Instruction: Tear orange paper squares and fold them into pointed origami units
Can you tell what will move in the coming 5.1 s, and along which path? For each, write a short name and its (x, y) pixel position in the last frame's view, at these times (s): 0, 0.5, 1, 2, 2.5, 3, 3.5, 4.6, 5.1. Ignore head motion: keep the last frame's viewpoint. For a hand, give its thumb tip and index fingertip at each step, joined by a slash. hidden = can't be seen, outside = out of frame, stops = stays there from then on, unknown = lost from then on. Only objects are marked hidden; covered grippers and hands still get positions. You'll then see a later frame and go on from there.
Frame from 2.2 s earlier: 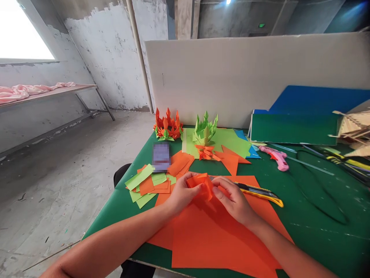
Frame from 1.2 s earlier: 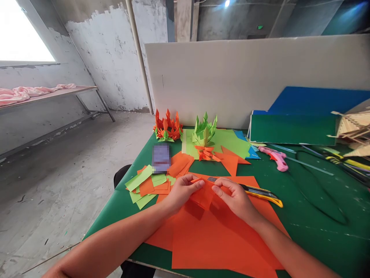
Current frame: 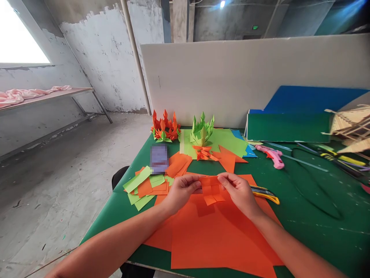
small folded orange paper: (210, 189) (211, 204) (211, 202) (206, 191) (208, 197) (211, 201) (212, 202) (205, 193) (207, 191)
left hand: (206, 181)/(207, 180) (210, 189)/(205, 196) (210, 186)/(200, 195) (203, 187)/(203, 181) (204, 188)/(202, 182) (208, 188)/(205, 193) (208, 191)/(203, 196) (204, 179)/(203, 179) (206, 183)/(202, 185)
right hand: (219, 176)/(217, 181) (212, 186)/(214, 193) (214, 182)/(216, 190) (212, 183)/(211, 179) (210, 184)/(210, 188) (209, 187)/(209, 190) (209, 186)/(209, 193) (210, 189)/(207, 187) (209, 188)/(208, 183)

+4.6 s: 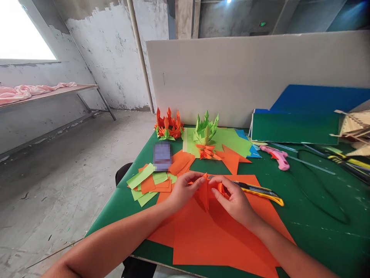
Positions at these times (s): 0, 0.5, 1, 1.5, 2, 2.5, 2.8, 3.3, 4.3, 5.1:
left hand: (207, 178)/(207, 178) (210, 182)/(205, 183) (211, 185)/(208, 191) (212, 186)/(205, 191) (207, 179)/(202, 188) (213, 186)/(204, 187) (211, 184)/(204, 185) (211, 185)/(202, 182) (206, 178)/(203, 177) (207, 181)/(208, 176)
right hand: (213, 188)/(210, 186) (212, 186)/(212, 182) (212, 186)/(212, 188) (212, 186)/(211, 190) (212, 187)/(211, 192) (214, 184)/(213, 188) (212, 185)/(213, 188) (209, 187)/(210, 190) (211, 189)/(212, 177) (211, 194)/(207, 185)

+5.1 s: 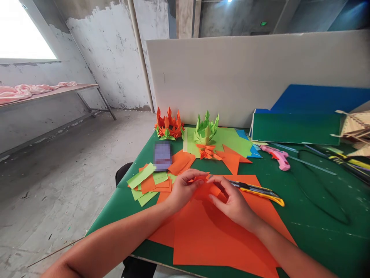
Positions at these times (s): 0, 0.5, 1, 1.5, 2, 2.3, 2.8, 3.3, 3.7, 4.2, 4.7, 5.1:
small folded orange paper: (208, 188) (208, 187) (210, 188) (209, 193) (211, 193) (211, 193) (210, 193) (209, 192) (208, 190) (209, 190) (208, 187) (204, 182)
left hand: (207, 180)/(208, 176) (204, 176)/(208, 173) (205, 179)/(208, 173) (208, 179)/(210, 178) (208, 185)/(215, 181) (208, 186)/(216, 182) (210, 187)/(216, 182) (207, 189)/(211, 182) (206, 191)/(203, 174) (208, 191)/(203, 176) (207, 188)/(203, 178) (204, 177)/(193, 171)
right hand: (212, 194)/(208, 185) (213, 188)/(209, 182) (219, 190)/(209, 182) (214, 188)/(209, 187) (213, 182)/(214, 184) (213, 183)/(214, 185) (214, 182)/(215, 186) (213, 184)/(214, 187) (211, 184)/(213, 187) (214, 189)/(215, 184) (214, 188)/(215, 180) (212, 187)/(213, 178)

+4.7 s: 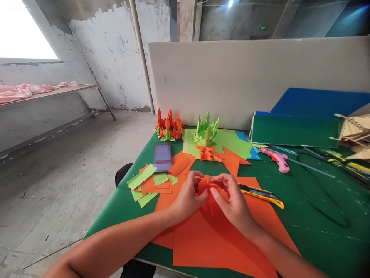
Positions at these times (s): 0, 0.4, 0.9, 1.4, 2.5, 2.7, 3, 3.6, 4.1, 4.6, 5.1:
left hand: (208, 190)/(203, 179) (205, 179)/(194, 172) (210, 181)/(204, 182) (206, 176)/(206, 183) (212, 189)/(210, 187) (211, 188)/(210, 186) (211, 188)/(209, 186) (211, 189)/(208, 186) (206, 197)/(204, 186) (209, 193)/(202, 179) (210, 195)/(204, 182)
right hand: (215, 189)/(215, 182) (213, 188)/(214, 179) (220, 186)/(215, 186) (222, 186)/(215, 189) (220, 186)/(214, 186) (221, 187)/(212, 188) (222, 189)/(211, 189) (219, 191)/(211, 191) (217, 193)/(209, 195) (220, 193)/(215, 200) (216, 199)/(215, 186)

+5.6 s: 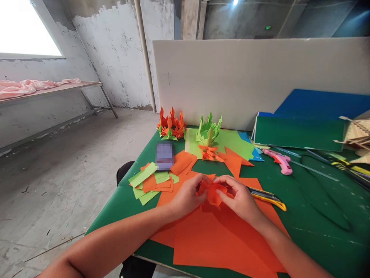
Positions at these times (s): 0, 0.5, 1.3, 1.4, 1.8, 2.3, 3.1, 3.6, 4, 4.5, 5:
small folded orange paper: (212, 192) (213, 195) (212, 196) (212, 196) (211, 197) (211, 197) (213, 197) (208, 188) (211, 192) (211, 199) (211, 202)
left hand: (205, 193)/(210, 186) (207, 192)/(213, 189) (206, 193)/(214, 189) (206, 193)/(213, 190) (208, 192)/(213, 189) (207, 193)/(210, 188) (207, 194)/(209, 191) (207, 183)/(200, 173) (214, 191)/(208, 177) (218, 190)/(208, 192) (218, 194)/(206, 196)
right hand: (217, 189)/(214, 186) (216, 188)/(216, 189) (214, 188)/(215, 191) (214, 188)/(215, 191) (215, 189)/(215, 191) (214, 190)/(215, 191) (217, 188)/(220, 187) (219, 181)/(210, 181) (217, 182)/(216, 190) (215, 186)/(221, 198) (214, 188)/(214, 189)

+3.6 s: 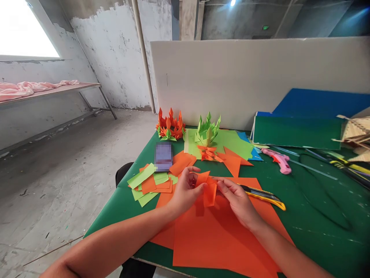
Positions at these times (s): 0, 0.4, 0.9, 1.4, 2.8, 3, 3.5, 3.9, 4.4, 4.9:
small folded orange paper: (207, 188) (211, 192) (210, 200) (210, 203) (209, 195) (207, 191) (205, 186) (211, 190) (205, 206) (203, 206)
left hand: (206, 183)/(199, 174) (213, 192)/(207, 178) (217, 190)/(207, 193) (217, 195)/(205, 196) (215, 187)/(204, 184) (212, 182)/(207, 182) (208, 176)/(197, 182) (205, 188)/(201, 184) (196, 215)/(198, 216) (198, 213)/(200, 207)
right hand: (218, 181)/(209, 182) (216, 183)/(215, 190) (215, 187)/(220, 199) (213, 188)/(213, 190) (215, 186)/(213, 189) (211, 189)/(217, 199) (211, 190)/(220, 200) (217, 184)/(220, 190) (214, 212)/(217, 217) (212, 202)/(203, 206)

